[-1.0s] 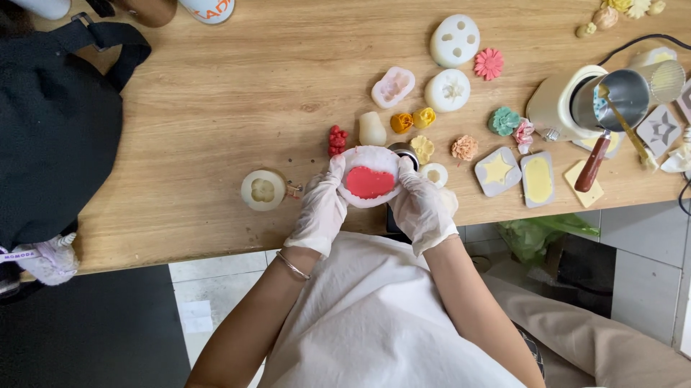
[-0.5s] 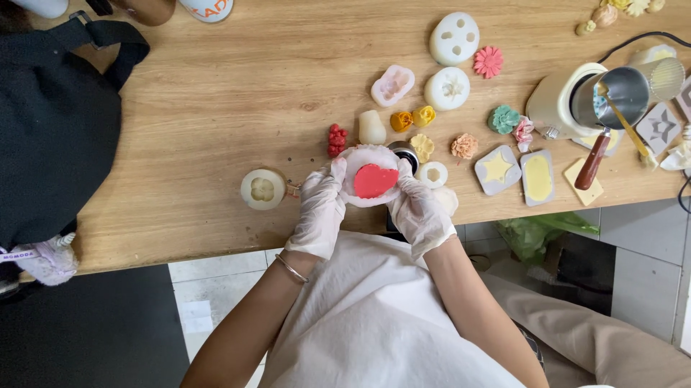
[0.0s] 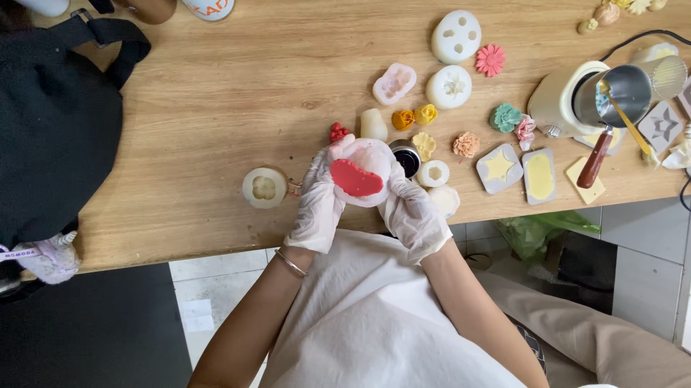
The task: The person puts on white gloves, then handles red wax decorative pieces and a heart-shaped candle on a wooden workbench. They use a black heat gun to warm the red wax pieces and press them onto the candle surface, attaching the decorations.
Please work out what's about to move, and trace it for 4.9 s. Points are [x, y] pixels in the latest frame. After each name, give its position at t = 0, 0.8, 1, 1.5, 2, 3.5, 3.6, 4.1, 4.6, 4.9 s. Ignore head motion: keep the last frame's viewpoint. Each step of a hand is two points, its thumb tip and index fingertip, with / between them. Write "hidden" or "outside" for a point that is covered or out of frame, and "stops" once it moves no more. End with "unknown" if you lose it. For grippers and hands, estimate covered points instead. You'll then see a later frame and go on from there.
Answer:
red heart-shaped candle: [356, 179] [380, 192] [379, 211] [374, 224] [382, 212] [385, 187] [398, 189] [472, 231] [482, 225] [487, 215]
pale pink silicone heart mold: [364, 169] [382, 172] [386, 177] [380, 179] [413, 179] [486, 205] stops
left hand: [338, 154]/[344, 138] [366, 192]/[368, 166] [363, 196]/[381, 181] [375, 206]/[382, 200] [378, 207]/[384, 190] [354, 144]/[404, 196] [368, 147]/[417, 202] [476, 221]/[476, 240] [486, 222]/[481, 221] [491, 214]/[487, 212]
right hand: [396, 176]/[392, 162] [408, 174]/[405, 163] [409, 174]/[402, 160] [405, 175]/[401, 160] [437, 185]/[437, 178] [418, 177]/[405, 163] [427, 182]/[409, 172] [494, 235]/[485, 228] [507, 228]/[489, 223] [511, 217]/[487, 202]

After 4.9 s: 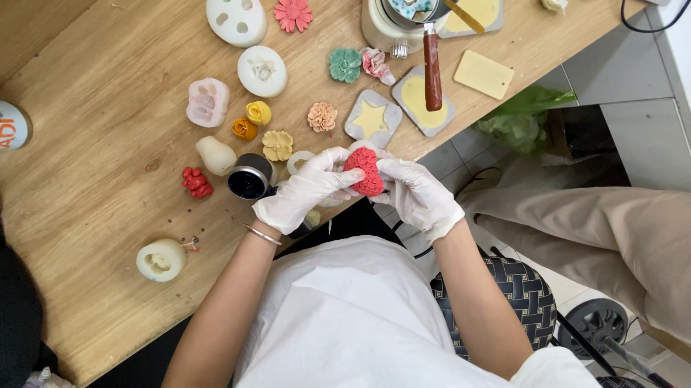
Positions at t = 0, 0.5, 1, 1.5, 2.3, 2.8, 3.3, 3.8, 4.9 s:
red heart-shaped candle: [363, 171] [361, 171] [348, 175] [315, 187] [234, 200] [173, 205] [200, 203] [206, 201] [239, 204]
black heat gun: [252, 180] [252, 180] [252, 180] [252, 180] [268, 168] [279, 160] [283, 149] [301, 180] [266, 192]
left hand: [360, 172]/[364, 167] [357, 174]/[361, 169] [344, 183]/[351, 171] [277, 181]/[311, 172] [212, 213]/[228, 186] [130, 221]/[168, 194] [132, 219]/[196, 180] [144, 219]/[202, 181] [221, 206]/[232, 190]
right hand: [384, 161]/[364, 153] [377, 160]/[364, 160] [383, 150]/[368, 156] [346, 169]/[333, 168] [281, 196]/[297, 172] [273, 198]/[293, 167] [281, 176]/[298, 158] [302, 202]/[295, 177] [277, 207]/[265, 183]

